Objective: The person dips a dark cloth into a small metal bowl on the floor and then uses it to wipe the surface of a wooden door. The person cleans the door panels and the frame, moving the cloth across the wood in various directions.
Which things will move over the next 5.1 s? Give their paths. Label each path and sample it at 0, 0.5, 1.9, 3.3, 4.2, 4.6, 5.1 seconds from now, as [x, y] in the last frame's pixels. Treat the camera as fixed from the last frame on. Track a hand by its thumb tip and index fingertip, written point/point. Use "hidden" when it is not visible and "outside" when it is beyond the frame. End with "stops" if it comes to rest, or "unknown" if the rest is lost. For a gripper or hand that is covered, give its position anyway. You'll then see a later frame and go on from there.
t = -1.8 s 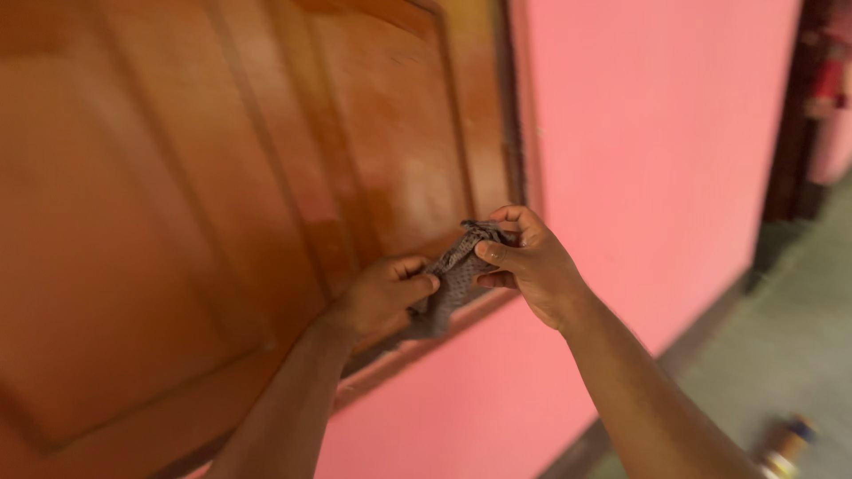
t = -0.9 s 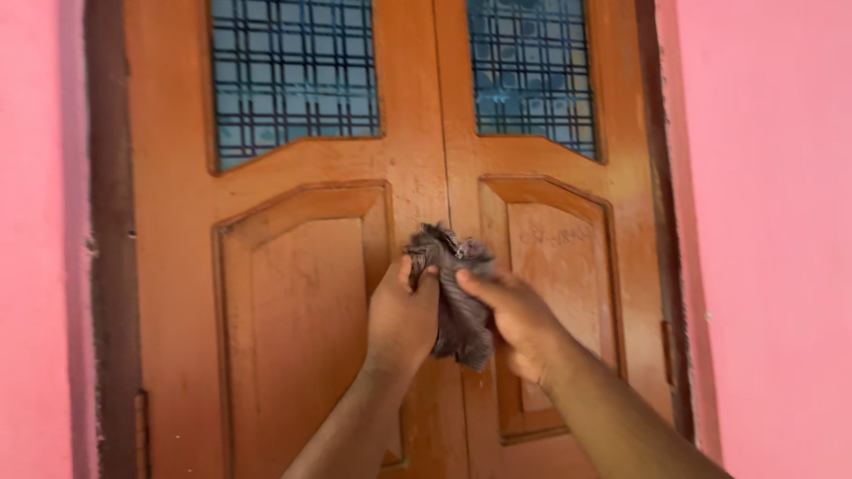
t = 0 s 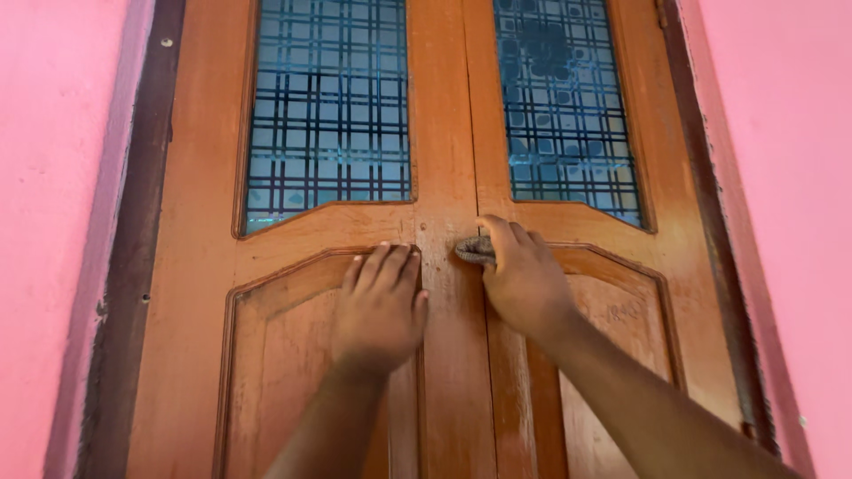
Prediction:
dark cleaning cloth: [475, 250] [467, 286] [420, 275] [426, 241] [435, 296] [428, 278] [423, 306]
left hand: [425, 290]/[416, 250] [424, 293]/[418, 256] [401, 283]/[389, 257] [401, 288]/[384, 248] [401, 304]/[391, 265] [403, 307]/[393, 270] [402, 307]/[394, 272]
right hand: [488, 265]/[484, 220] [483, 306]/[471, 273] [435, 292]/[430, 271] [434, 253]/[437, 233] [441, 314]/[445, 304] [435, 289]/[432, 283] [433, 319]/[433, 307]

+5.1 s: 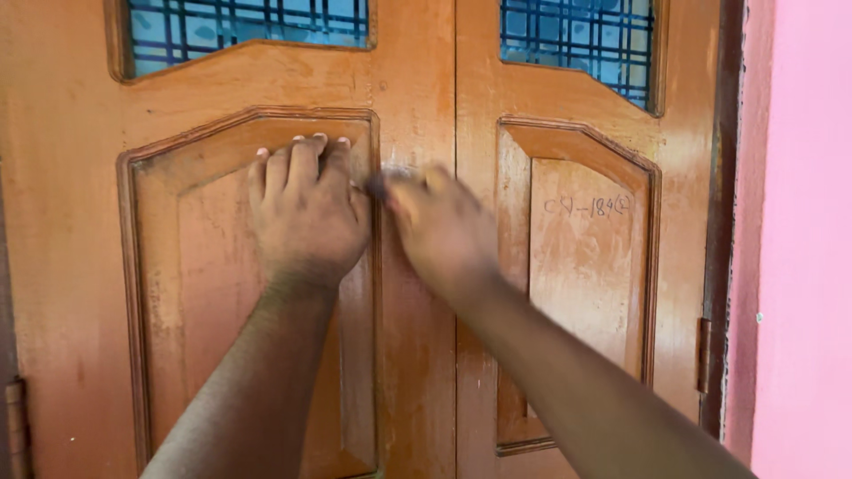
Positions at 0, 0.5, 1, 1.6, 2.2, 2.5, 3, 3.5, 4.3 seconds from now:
dark cleaning cloth: [378, 186] [387, 201] [407, 213] [425, 224] [418, 207] [412, 244] [393, 294] [386, 288] [419, 243]
left hand: [352, 187]/[341, 141] [350, 187]/[339, 143] [350, 187]/[339, 144] [350, 188]/[337, 146] [352, 188]/[339, 145] [360, 231]/[348, 168] [360, 237]/[348, 175] stops
right hand: [390, 202]/[391, 189] [393, 220]/[392, 200] [416, 228]/[416, 211] [431, 235]/[433, 215] [429, 223]/[433, 209] [420, 265]/[420, 241] [400, 311]/[397, 295] [409, 303]/[387, 287] [431, 266]/[432, 246]

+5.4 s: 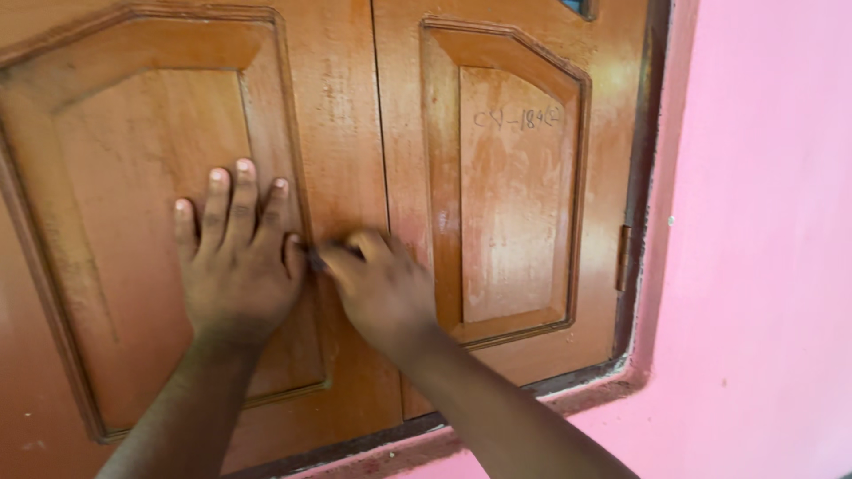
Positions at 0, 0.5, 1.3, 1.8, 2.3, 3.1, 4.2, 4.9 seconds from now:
dark cleaning cloth: [317, 258] [320, 177] [357, 273] [360, 300] [365, 323] [328, 328] [298, 243] [270, 140]
left hand: [292, 237]/[278, 184] [291, 243]/[277, 193] [290, 253]/[276, 201] [303, 306]/[289, 257] [297, 305]/[287, 258] [294, 305]/[283, 260] [280, 317]/[268, 269] [271, 312]/[253, 263]
right hand: [337, 268]/[321, 251] [334, 197]/[330, 179] [368, 286]/[369, 263] [371, 314]/[371, 292] [371, 338]/[373, 317] [332, 344]/[332, 323] [306, 259]/[311, 257] [281, 147]/[277, 137]

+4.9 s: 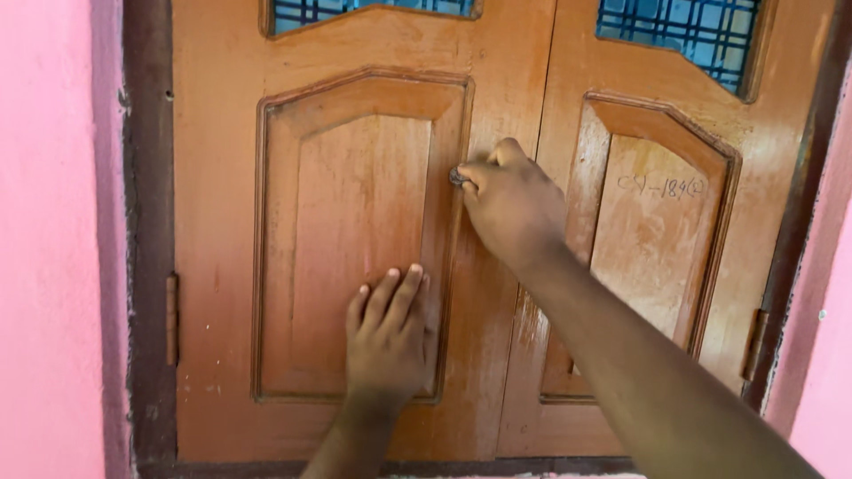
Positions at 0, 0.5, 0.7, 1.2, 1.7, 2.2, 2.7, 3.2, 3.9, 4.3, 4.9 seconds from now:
dark cleaning cloth: [457, 177] [463, 119] [461, 134] [461, 115] [452, 251] [436, 383] [451, 380] [471, 369] [484, 392] [483, 427] [467, 444]
left hand: [424, 321]/[421, 275] [417, 194]/[406, 141] [417, 196]/[404, 134] [415, 195]/[403, 136] [409, 289]/[397, 239] [415, 365]/[398, 325] [427, 397]/[402, 351] [425, 400]/[402, 358] [425, 403]/[402, 360] [429, 422]/[405, 378] [429, 456]/[416, 408]
right hand: [465, 184]/[461, 175] [473, 122]/[474, 121] [471, 146]/[463, 136] [475, 120]/[461, 113] [455, 260]/[451, 252] [449, 393]/[442, 383] [460, 394]/[460, 377] [475, 385]/[478, 367] [493, 407]/[494, 387] [493, 442]/[490, 421] [472, 456]/[468, 443]

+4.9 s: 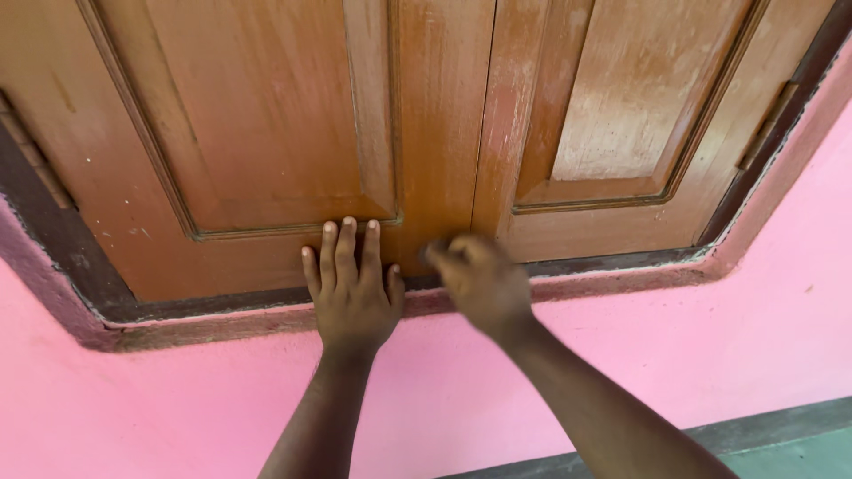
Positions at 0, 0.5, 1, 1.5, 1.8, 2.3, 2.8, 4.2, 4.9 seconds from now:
dark cleaning cloth: [430, 253] [416, 230] [399, 227] [449, 269] [462, 263] [484, 260] [405, 251] outside outside
left hand: [392, 267]/[372, 224] [390, 267]/[371, 223] [374, 274]/[363, 224] [373, 276]/[365, 225] [380, 275]/[368, 223] [378, 276]/[366, 226] [374, 247]/[364, 210] outside outside
right hand: [435, 263]/[430, 252] [424, 237]/[418, 226] [413, 241]/[405, 227] [462, 288]/[449, 267] [466, 278]/[460, 265] [493, 265]/[491, 251] [413, 247]/[410, 213] outside outside

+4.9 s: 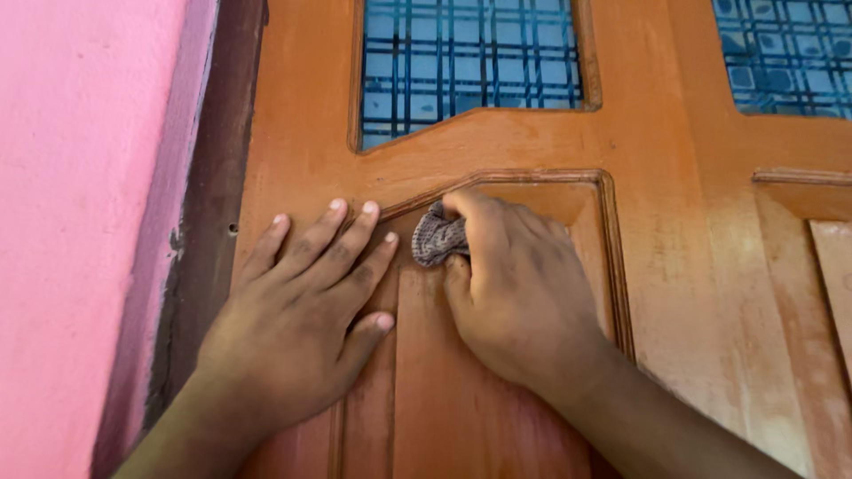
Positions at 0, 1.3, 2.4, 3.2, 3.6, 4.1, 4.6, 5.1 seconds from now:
dark cleaning cloth: [438, 237] [452, 249] [608, 131] [565, 112] [554, 104] [480, 114] [449, 133] [418, 148]
left hand: [382, 316]/[380, 234] [366, 291]/[352, 193] [377, 221]/[364, 131] [375, 231]/[364, 146] [373, 228]/[361, 148] [367, 231]/[358, 148] [363, 229]/[356, 146] [359, 229]/[353, 147]
right hand: [456, 261]/[453, 199] [471, 278]/[464, 238] [610, 132]/[616, 104] [573, 125]/[577, 109] [570, 114]/[569, 92] [491, 131]/[484, 106] [464, 150]/[455, 128] [443, 155]/[424, 141]

